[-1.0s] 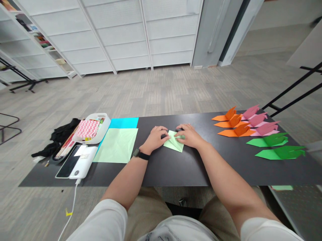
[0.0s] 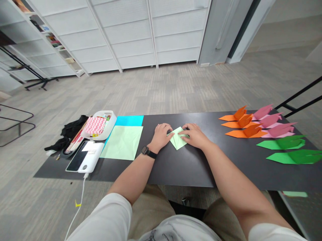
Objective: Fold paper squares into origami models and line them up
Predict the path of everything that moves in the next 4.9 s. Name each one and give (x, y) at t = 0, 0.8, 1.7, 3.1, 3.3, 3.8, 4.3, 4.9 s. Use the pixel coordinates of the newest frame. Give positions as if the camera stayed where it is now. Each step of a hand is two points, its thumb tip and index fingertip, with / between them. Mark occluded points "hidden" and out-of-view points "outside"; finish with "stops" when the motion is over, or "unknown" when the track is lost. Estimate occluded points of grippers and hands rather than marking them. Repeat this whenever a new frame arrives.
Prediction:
light green folded origami paper: (178, 139) (178, 137) (178, 138) (180, 142) (180, 143) (180, 144) stops
left hand: (173, 134)/(172, 132) (176, 144)/(175, 134) (177, 147)/(176, 133) (174, 136)/(177, 133) (174, 135)/(177, 131) (173, 137)/(177, 138) (174, 141)/(179, 141) (175, 145)/(181, 144)
right hand: (183, 138)/(178, 135) (184, 137)/(179, 134) (184, 137)/(179, 134) (184, 136)/(181, 132) (184, 135)/(180, 132) (185, 136)/(181, 137) (187, 137)/(179, 138) (191, 135)/(184, 136)

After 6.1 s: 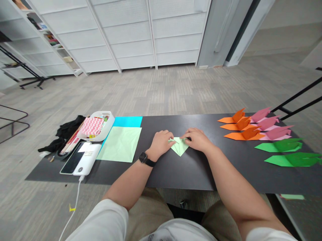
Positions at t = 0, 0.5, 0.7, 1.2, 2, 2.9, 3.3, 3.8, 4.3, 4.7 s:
light green folded origami paper: (179, 146) (179, 143) (179, 143) (179, 141) (179, 138) (180, 138) (179, 138) (178, 140) (174, 140) (176, 140)
left hand: (175, 142)/(172, 140) (174, 142)/(173, 138) (175, 142)/(175, 136) (173, 139)/(175, 134) (173, 136)/(171, 136) (174, 142)/(174, 141) (172, 134)/(173, 136) (170, 134)/(172, 132) (166, 134)/(169, 129) (169, 133)/(170, 132)
right hand: (186, 140)/(180, 139) (183, 135)/(183, 133) (183, 135)/(181, 135) (183, 134)/(185, 137) (187, 135)/(183, 134) (188, 136)/(183, 134) (186, 131)/(181, 129) (184, 134)/(180, 134) stops

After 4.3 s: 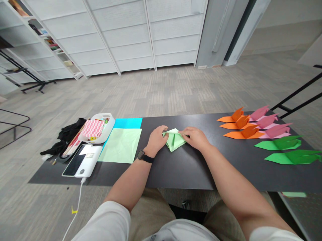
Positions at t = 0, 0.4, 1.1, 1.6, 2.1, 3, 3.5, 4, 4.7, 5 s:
light green folded origami paper: (174, 140) (175, 141) (184, 138) (184, 140) (182, 140) (175, 131) (176, 129) stops
left hand: (166, 135)/(168, 130) (169, 133)/(170, 132) (177, 139)/(178, 130) (176, 141)/(176, 131) (173, 139)/(174, 136) (169, 136)/(170, 132) (177, 142)/(177, 137) stops
right hand: (182, 135)/(177, 134) (182, 135)/(179, 136) (187, 132)/(185, 132) (186, 134)/(182, 132) (184, 134)/(180, 124) (193, 123)/(189, 120) (182, 139)/(177, 139) (181, 139)/(178, 139) (199, 130)/(199, 134) (189, 133)/(187, 136)

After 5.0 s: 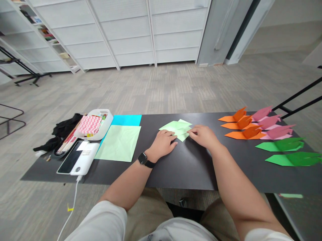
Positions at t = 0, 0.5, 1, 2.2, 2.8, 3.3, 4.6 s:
light green folded origami paper: (178, 129) (178, 126) (178, 126) (178, 127) (179, 127) (177, 132) (180, 136)
left hand: (178, 143)/(178, 138) (179, 144)/(179, 137) (168, 136)/(168, 133) (178, 143)/(181, 138) (178, 144)/(181, 139) (171, 131)/(174, 131) (175, 139)/(177, 140)
right hand: (190, 133)/(188, 135) (182, 137)/(178, 136) (183, 138)/(178, 137) (188, 137)/(180, 135) (194, 132)/(188, 131) (183, 137)/(183, 137) (186, 133)/(179, 133)

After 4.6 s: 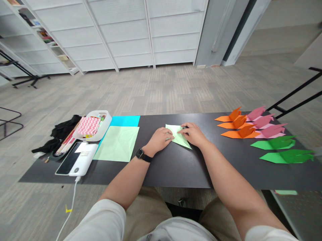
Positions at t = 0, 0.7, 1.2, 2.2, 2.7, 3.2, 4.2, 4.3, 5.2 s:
light green folded origami paper: (178, 136) (173, 130) (172, 129) (173, 129) (173, 130) (171, 130) (172, 133) (172, 133) (172, 128)
left hand: (172, 139)/(174, 140) (171, 139)/(175, 137) (173, 142)/(175, 135) (175, 144)/(176, 136) (174, 144)/(176, 136) (160, 134)/(160, 131) (166, 134)/(168, 134) (167, 133)/(168, 134) (161, 124)/(162, 127)
right hand: (183, 133)/(177, 133) (185, 130)/(178, 128) (185, 136)/(175, 135) (191, 128)/(184, 125) (180, 134)/(176, 131) (179, 134)/(176, 132) (180, 137)/(177, 133) (181, 137)/(177, 132) (184, 126)/(182, 127)

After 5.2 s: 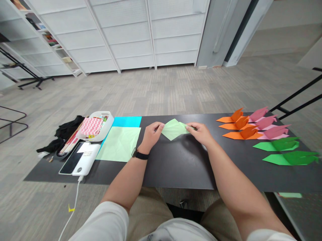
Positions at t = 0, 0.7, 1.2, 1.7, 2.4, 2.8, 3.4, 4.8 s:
light green folded origami paper: (174, 129) (175, 135) (176, 135) (179, 136) (175, 130) stops
left hand: (163, 125)/(164, 128) (164, 131)/(165, 128) (170, 135)/(171, 131) (175, 142)/(177, 138) (170, 139)/(175, 134) (174, 144)/(178, 138) (174, 139)/(175, 138) (176, 140)/(179, 136)
right hand: (186, 127)/(184, 128) (188, 128)/(184, 125) (182, 136)/(180, 133) (184, 133)/(180, 132) (186, 132)/(178, 129) (184, 132)/(180, 132) (182, 132)/(181, 132) (183, 130)/(182, 129)

